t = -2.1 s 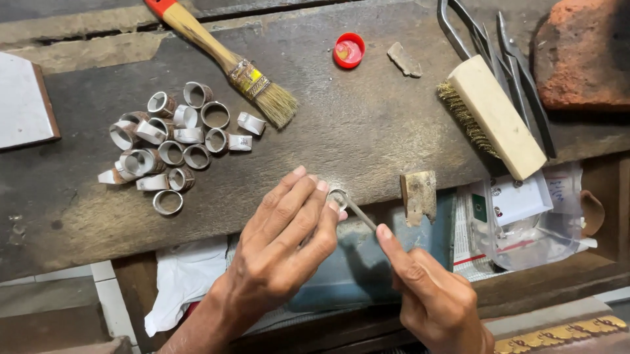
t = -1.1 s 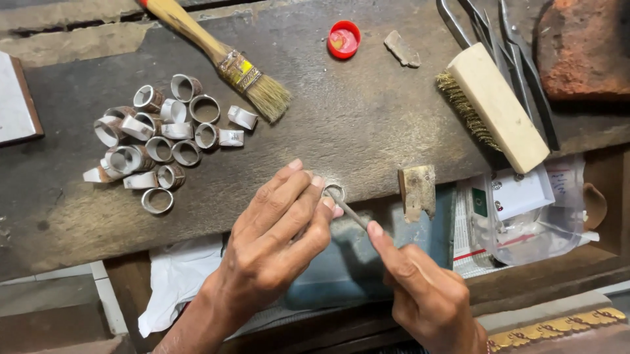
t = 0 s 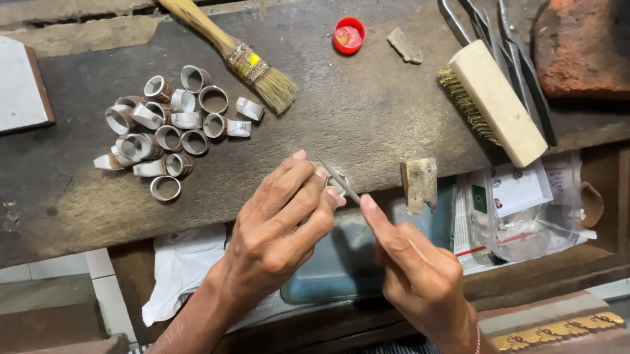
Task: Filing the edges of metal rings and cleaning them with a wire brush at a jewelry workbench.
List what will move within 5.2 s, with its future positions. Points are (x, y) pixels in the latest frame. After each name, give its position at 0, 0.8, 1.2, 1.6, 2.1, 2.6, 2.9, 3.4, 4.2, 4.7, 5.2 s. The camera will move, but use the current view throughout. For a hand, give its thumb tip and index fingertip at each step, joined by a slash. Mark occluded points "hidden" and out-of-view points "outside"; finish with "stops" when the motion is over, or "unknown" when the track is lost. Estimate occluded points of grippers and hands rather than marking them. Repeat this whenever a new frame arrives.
thin metal hand file: (343, 184) (349, 200) (348, 198) (345, 178) (343, 180) (327, 173) (330, 175) (342, 191) (336, 191) (340, 184) (335, 177)
left hand: (336, 201)/(331, 203) (330, 203)/(331, 200) (331, 199)/(330, 199) (321, 204)/(334, 197) (323, 204)/(335, 198) (327, 208)/(334, 200) (331, 203)/(331, 205) (335, 198)/(328, 204) (330, 203)/(334, 201) (333, 205)/(339, 201) (335, 202)/(342, 199)
right hand: (383, 236)/(370, 203) (388, 245)/(370, 216) (390, 245)/(371, 213) (384, 231)/(371, 198) (383, 232)/(369, 201) (370, 226)/(356, 193) (374, 228)/(358, 197) (390, 237)/(368, 209) (388, 237)/(366, 209) (383, 234)/(369, 203) (384, 228)/(365, 196)

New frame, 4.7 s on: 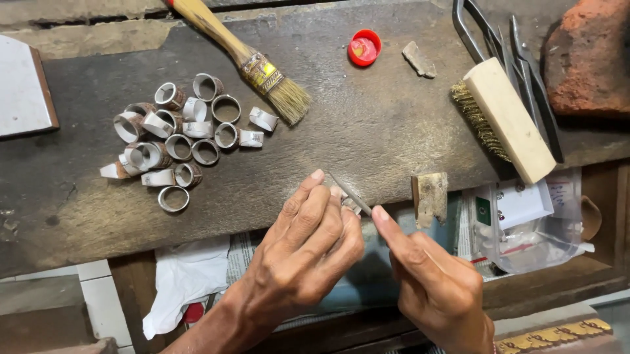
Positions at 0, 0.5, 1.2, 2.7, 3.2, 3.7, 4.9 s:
thin metal hand file: (351, 196) (347, 188) (342, 187) (344, 178) (347, 192) (344, 192) (357, 187)
right hand: (395, 248)/(381, 216) (396, 241)/(378, 209) (398, 240)/(369, 209) (389, 231)/(373, 199) (396, 238)/(376, 210) (396, 241)/(373, 213) (399, 240)/(380, 209)

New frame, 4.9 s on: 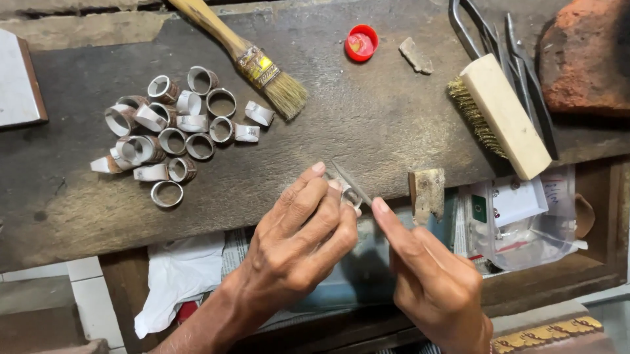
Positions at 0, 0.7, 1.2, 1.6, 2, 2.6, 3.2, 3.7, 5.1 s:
silver metal ring: (350, 199) (352, 198) (355, 199) (353, 195) (351, 192) (351, 194) (352, 183) (353, 186) (389, 255)
thin metal hand file: (353, 185) (345, 183) (349, 190) (351, 185) (352, 187) (358, 190) (357, 194) (356, 193) (414, 245)
left hand: (348, 210)/(350, 211) (354, 209)/(351, 211) (351, 212)/(351, 213) (332, 222)/(350, 205) (337, 211)/(347, 204) (353, 210)/(348, 201) (352, 205)/(345, 205) (355, 200)/(344, 206) (384, 277)/(381, 269)
right hand: (395, 238)/(377, 207) (394, 235)/(375, 204) (390, 241)/(374, 211) (391, 233)/(376, 204) (388, 229)/(374, 204) (389, 233)/(382, 207) (402, 243)/(381, 214) (404, 238)/(378, 208) (403, 270)/(400, 257)

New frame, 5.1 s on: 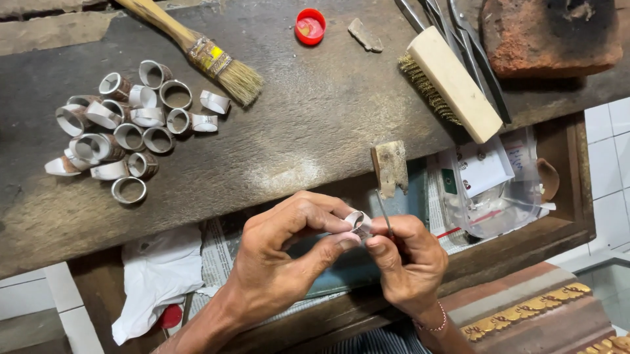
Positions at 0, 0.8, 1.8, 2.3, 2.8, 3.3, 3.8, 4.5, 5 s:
silver metal ring: (358, 223) (355, 219) (317, 166) (316, 165) (314, 160) (316, 164) (311, 169) stops
thin metal hand file: (385, 214) (366, 209) (340, 168) (328, 182) (325, 175) (323, 171) (320, 179) (326, 184) (315, 169)
left hand: (351, 241)/(346, 232) (354, 233)/(354, 205) (325, 181)/(307, 151) (323, 171)/(305, 162) (317, 165)/(304, 159) (317, 168)/(305, 158) (320, 178)/(299, 165) (315, 176)/(299, 163) (313, 179)/(297, 165)
right hand: (376, 239)/(374, 228) (374, 231)/(370, 226) (363, 217)/(362, 185) (365, 220)/(350, 193) (366, 212)/(348, 185) (366, 212)/(347, 183) (362, 218)/(342, 192) (367, 221)/(344, 194) (368, 211)/(340, 186)

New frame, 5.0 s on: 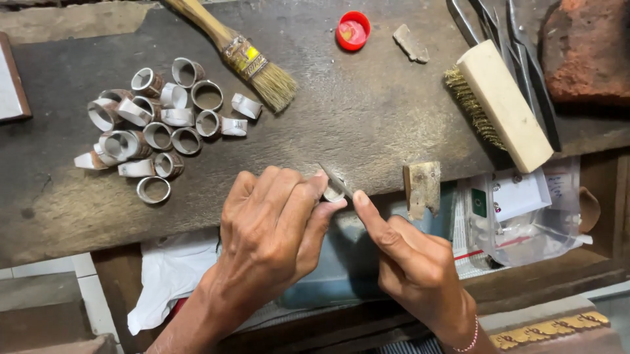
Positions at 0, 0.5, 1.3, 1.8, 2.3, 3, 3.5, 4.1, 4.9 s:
thin metal hand file: (338, 183) (354, 205) (337, 183) (338, 182) (347, 198) (341, 190) (336, 183) (341, 192) (335, 182)
right hand: (389, 233)/(363, 205) (389, 253)/(371, 223) (382, 235)/(359, 206) (383, 226)/(359, 200) (385, 243)/(364, 215) (380, 239)/(361, 210) (378, 226)/(358, 199) (374, 240)/(360, 211) (379, 226)/(358, 199)

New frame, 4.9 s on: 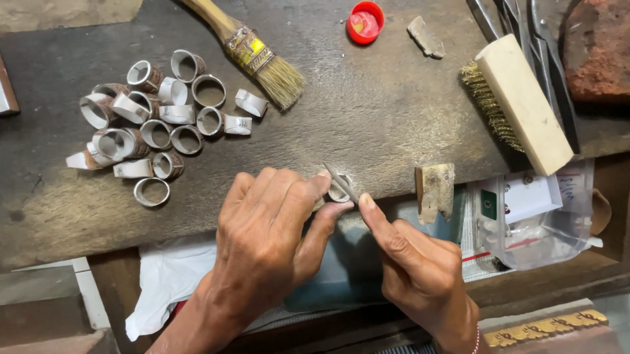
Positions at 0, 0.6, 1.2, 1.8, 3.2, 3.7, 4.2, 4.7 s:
silver metal ring: (340, 189) (337, 188) (333, 195) (326, 196) (322, 197) stops
thin metal hand file: (343, 184) (343, 187) (343, 198) (341, 201) (346, 211) (343, 198) (346, 206) (348, 212)
left hand: (343, 200)/(326, 187) (345, 207)/(324, 180) (354, 201)/(335, 183) (337, 208)/(328, 183) (332, 210)/(328, 182) (335, 208)/(328, 182) (331, 212)/(331, 185) (330, 213)/(330, 193)
right hand: (389, 231)/(367, 203) (387, 228)/(366, 201) (385, 232)/(362, 208) (383, 234)/(362, 209) (395, 256)/(367, 225) (394, 243)/(363, 212) (395, 250)/(370, 219) (393, 254)/(369, 222)

